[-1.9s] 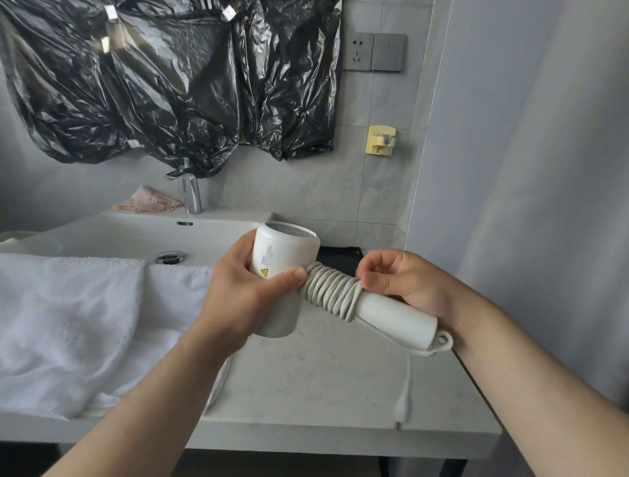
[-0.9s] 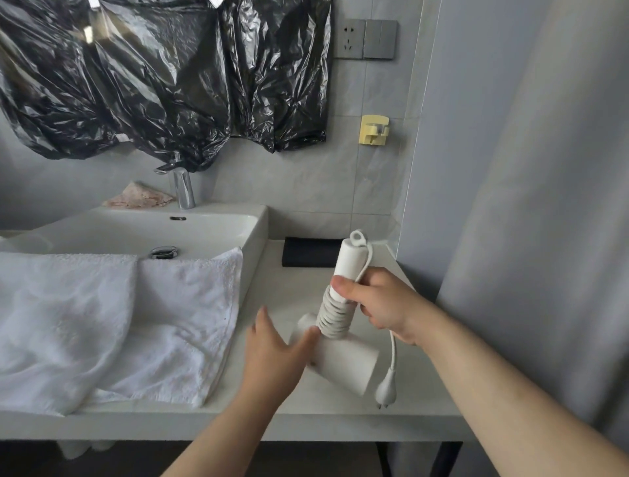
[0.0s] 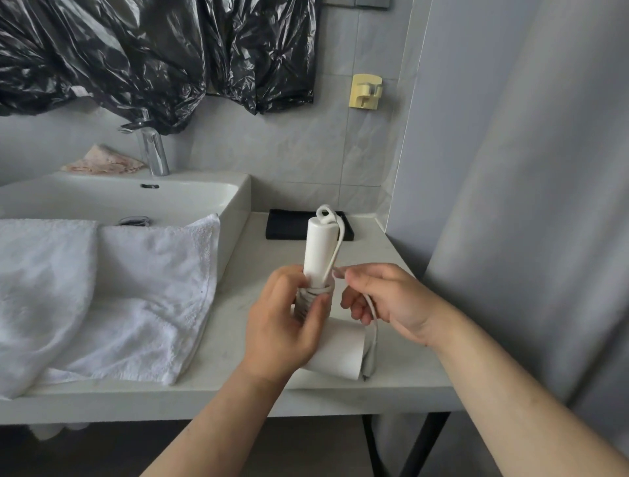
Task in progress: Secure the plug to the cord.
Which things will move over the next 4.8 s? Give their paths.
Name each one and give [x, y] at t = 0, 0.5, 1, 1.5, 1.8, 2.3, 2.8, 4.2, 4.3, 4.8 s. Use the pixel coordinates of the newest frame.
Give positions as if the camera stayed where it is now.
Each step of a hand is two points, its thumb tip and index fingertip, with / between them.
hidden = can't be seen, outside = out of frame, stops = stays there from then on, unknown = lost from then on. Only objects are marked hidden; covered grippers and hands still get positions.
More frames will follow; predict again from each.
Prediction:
white hair dryer with cord: [318, 307] [318, 294] [320, 289] [322, 284] [321, 283] [319, 289] stops
left hand: [324, 292]/[310, 284] [325, 277]/[310, 267] [326, 281]/[309, 270] [313, 286]/[316, 281] [319, 290]/[320, 282] [309, 281]/[313, 267] [310, 285]/[314, 277] [306, 281]/[315, 265] [311, 282]/[317, 266] [307, 296]/[291, 281]
right hand: [340, 276]/[329, 283] [359, 322]/[348, 303] [357, 287]/[347, 269] [333, 282]/[340, 261] [328, 276]/[340, 261] [328, 270]/[338, 255] [322, 275]/[340, 260] [332, 286]/[328, 260] [334, 275]/[329, 258] [325, 278]/[322, 270]

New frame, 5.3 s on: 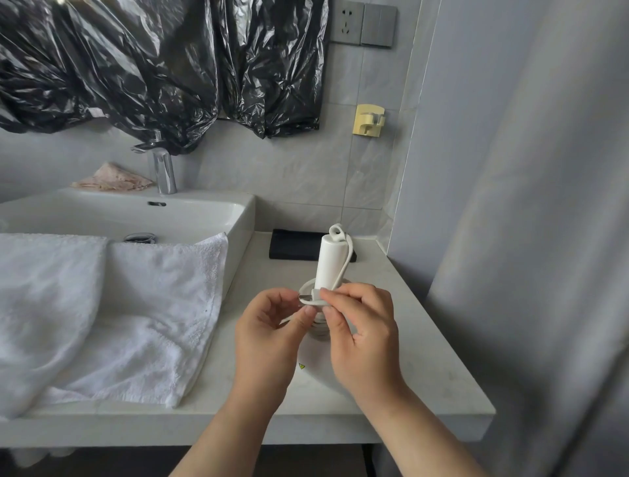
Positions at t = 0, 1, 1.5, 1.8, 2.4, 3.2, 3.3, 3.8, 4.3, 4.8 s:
white hair dryer with cord: [322, 311] [321, 311] [314, 315] [315, 314] [309, 312] [315, 310] stops
left hand: [311, 309]/[303, 300] [306, 309]/[308, 299] [307, 309]/[296, 303] [298, 304]/[298, 299] [293, 293]/[296, 285] [310, 325]/[304, 319] [304, 329]/[299, 325] [315, 331]/[302, 332] [304, 331]/[289, 340] [297, 344]/[282, 345]
right hand: [330, 300]/[325, 287] [322, 304]/[321, 289] [317, 310]/[314, 292] [318, 309]/[315, 293] [308, 317]/[305, 290] [314, 310]/[321, 291] [311, 305]/[325, 272] [299, 295]/[309, 273] [308, 290]/[311, 279] [307, 288]/[311, 278]

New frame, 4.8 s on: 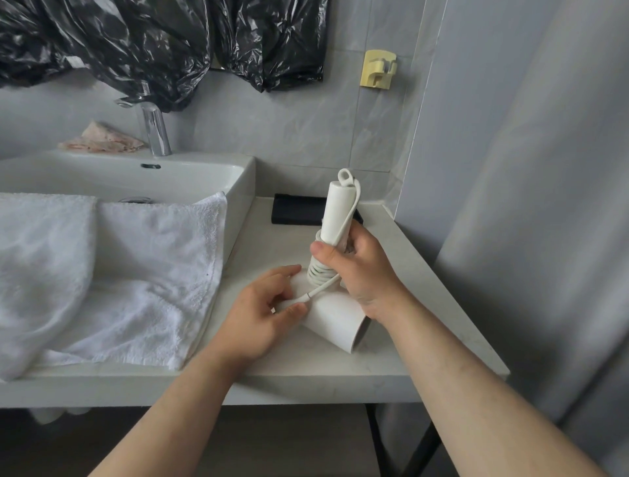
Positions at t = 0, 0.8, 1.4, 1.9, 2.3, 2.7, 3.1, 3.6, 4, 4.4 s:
white hair dryer with cord: [325, 273] [326, 272] [327, 269] [326, 249] [329, 127] outside outside outside outside outside
left hand: [303, 306]/[287, 308] [297, 303]/[289, 301] [301, 316]/[290, 320] [298, 283]/[286, 290] [294, 161]/[318, 167] [264, 53]/[276, 55] outside/[267, 26] outside outside outside
right hand: [313, 247]/[317, 238] [322, 246]/[316, 235] [326, 241]/[320, 236] [326, 224]/[317, 218] [339, 61]/[322, 88] outside outside outside outside outside

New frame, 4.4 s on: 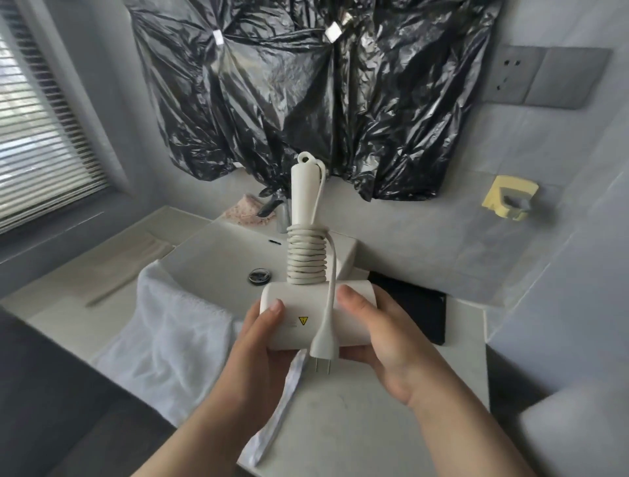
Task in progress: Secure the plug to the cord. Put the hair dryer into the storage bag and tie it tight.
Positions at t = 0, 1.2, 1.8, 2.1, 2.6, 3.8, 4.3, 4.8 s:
white hair dryer with cord: [311, 275] outside [8, 235] [58, 219] [105, 231] [110, 262] [93, 294] [91, 288]
beige drawstring storage bag: [120, 269] [120, 269] [120, 269] [120, 269] [118, 267] [139, 262] [139, 253] [134, 248]
left hand: [285, 305]/[303, 296] outside outside/[11, 253] [36, 227]/[56, 237] [94, 283]/[108, 270] [115, 274]/[128, 271] [114, 268]/[99, 267] [101, 264]/[90, 266]
right hand: [332, 293]/[330, 287] outside [12, 230]/[31, 245] [66, 221]/[82, 230] [104, 231]/[118, 236] [101, 265]/[115, 272] [87, 295]/[100, 303] [97, 285]/[101, 290]

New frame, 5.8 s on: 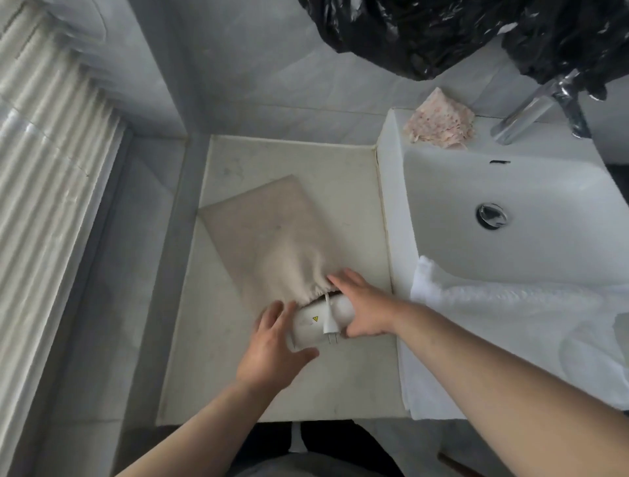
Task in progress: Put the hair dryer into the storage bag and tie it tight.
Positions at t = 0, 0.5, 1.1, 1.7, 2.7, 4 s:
beige drawstring storage bag: [275, 246] [292, 252] [308, 259] stops
left hand: [314, 345]/[293, 296] [298, 332]/[283, 318] [294, 330]/[286, 336] [318, 334]/[287, 312] [301, 321]/[283, 329] [288, 295]/[289, 304]
right hand: [342, 332]/[329, 271] [330, 332]/[344, 292] [334, 318]/[353, 318] [348, 311]/[352, 313] [346, 311]/[354, 312] [341, 280]/[345, 302]

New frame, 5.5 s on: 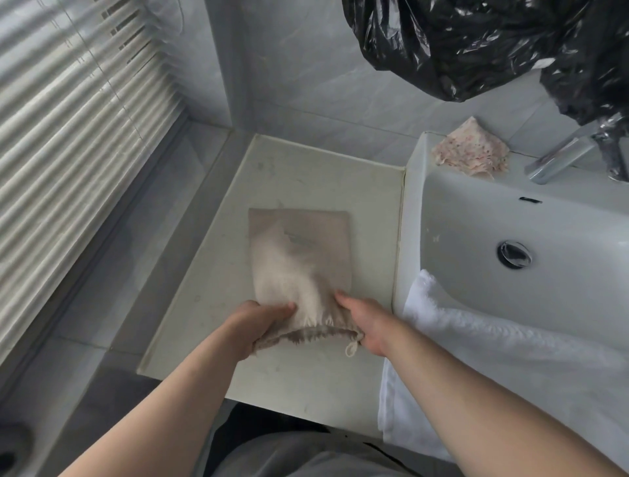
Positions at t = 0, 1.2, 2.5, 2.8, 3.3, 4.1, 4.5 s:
left hand: [298, 305]/[282, 323] [290, 294]/[283, 303] [204, 316]/[206, 325] [242, 321]/[245, 323] [239, 320]/[235, 337] [252, 337]/[251, 349] [245, 317]/[247, 307]
right hand: [330, 290]/[324, 305] [319, 283]/[322, 291] [366, 361]/[359, 374] [347, 361]/[343, 371] [340, 351]/[343, 366] [317, 351]/[318, 372] [336, 351]/[341, 373]

